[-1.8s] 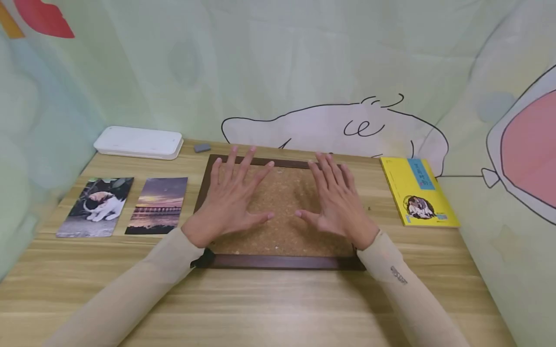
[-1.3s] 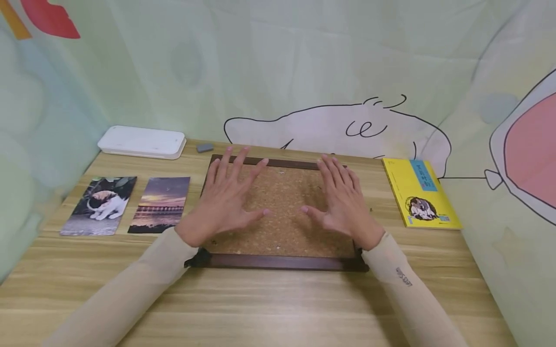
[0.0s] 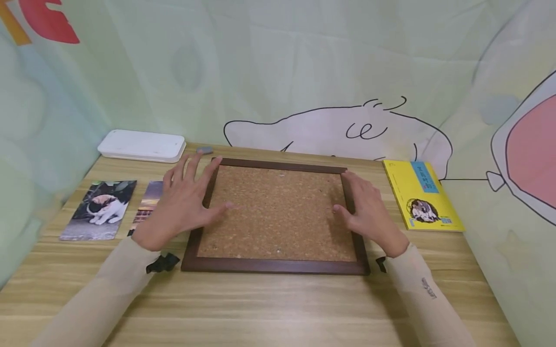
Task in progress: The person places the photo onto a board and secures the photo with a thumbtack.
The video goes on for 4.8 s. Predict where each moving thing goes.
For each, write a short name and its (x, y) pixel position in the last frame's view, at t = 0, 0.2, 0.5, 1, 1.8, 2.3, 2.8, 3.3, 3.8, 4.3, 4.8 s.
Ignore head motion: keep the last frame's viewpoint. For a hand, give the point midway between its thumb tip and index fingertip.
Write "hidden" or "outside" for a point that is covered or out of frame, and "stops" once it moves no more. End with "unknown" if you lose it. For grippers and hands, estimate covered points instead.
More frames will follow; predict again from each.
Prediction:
sunset pier photo: (151, 200) (151, 200) (151, 200) (151, 200) (151, 200) (151, 200) (174, 206) (174, 209) (171, 206) (186, 200) (209, 198)
small metal thumbtack: hidden hidden hidden hidden hidden hidden hidden (366, 205) (363, 197) (357, 194) (342, 190)
left hand: (217, 180) (210, 180) (200, 183) (183, 184) (173, 192) (170, 198) (169, 199) (160, 197) (149, 182) (157, 176) (167, 170)
right hand: (328, 190) (331, 193) (337, 196) (351, 200) (356, 206) (353, 209) (353, 209) (358, 207) (353, 200) (348, 194) (332, 189)

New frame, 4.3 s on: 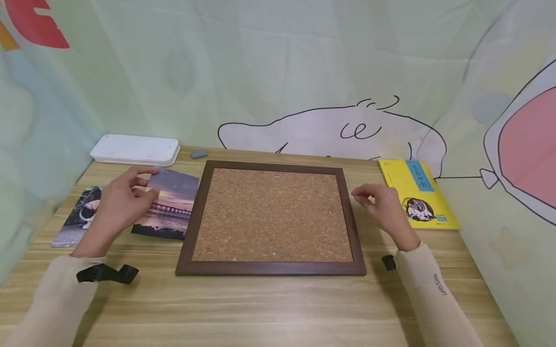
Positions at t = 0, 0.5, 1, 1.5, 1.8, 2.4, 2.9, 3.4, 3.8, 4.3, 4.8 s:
sunset pier photo: (168, 203) (177, 200) (198, 197) (217, 197) (229, 200) (239, 204) (238, 209) stops
small metal thumbtack: (352, 194) (337, 190) (316, 190) (299, 190) (293, 188) (284, 189) (274, 189) (260, 188) (249, 188) (245, 192) (243, 191)
left hand: (150, 179) (161, 174) (179, 174) (196, 176) (209, 180) (219, 187) (220, 193) (220, 194) stops
right hand: (343, 194) (327, 190) (306, 190) (289, 189) (284, 188) (274, 187) (264, 188) (251, 187) (239, 188) (236, 193) (234, 192)

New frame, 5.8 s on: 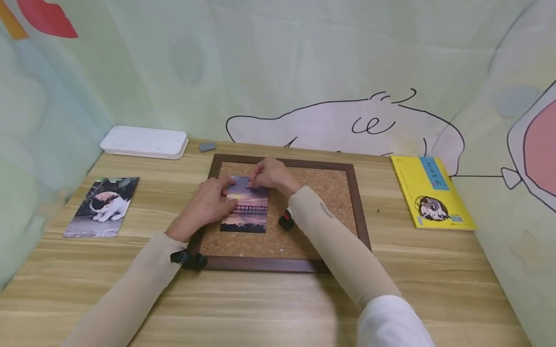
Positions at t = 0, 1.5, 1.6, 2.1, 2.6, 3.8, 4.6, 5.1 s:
black and white cat photo: (102, 206) (102, 206) (102, 206) (102, 206) (102, 206) (110, 207) (124, 205) (145, 198)
small metal thumbtack: (378, 210) (378, 210) (378, 210) hidden hidden (377, 209) (379, 201) (376, 198)
left hand: (226, 191) (190, 181) (182, 181) (151, 181) (130, 182) (102, 192) (102, 189) (121, 177)
right hand: (242, 183) (294, 186) (300, 186) (328, 188) (347, 196) (365, 209) (366, 200) (365, 195)

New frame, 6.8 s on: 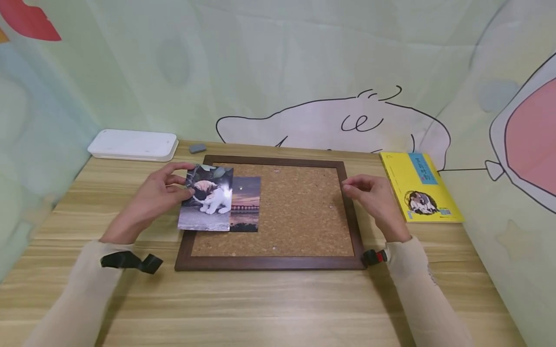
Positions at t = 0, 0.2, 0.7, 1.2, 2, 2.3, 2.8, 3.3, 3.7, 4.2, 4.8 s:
black and white cat photo: (207, 198) (215, 197) (238, 197) (258, 193) (289, 195) (298, 196) (307, 199) (310, 201) stops
small metal thumbtack: (343, 186) (341, 185) (337, 182) (336, 181) (328, 182) (326, 182) (327, 182) (323, 182) (319, 184) (313, 182) (311, 183)
left hand: (186, 178) (195, 178) (217, 177) (237, 175) (265, 177) (274, 179) (284, 183) (287, 190) stops
right hand: (333, 186) (330, 184) (326, 181) (325, 181) (318, 182) (316, 182) (317, 182) (313, 182) (308, 183) (303, 183) (302, 185)

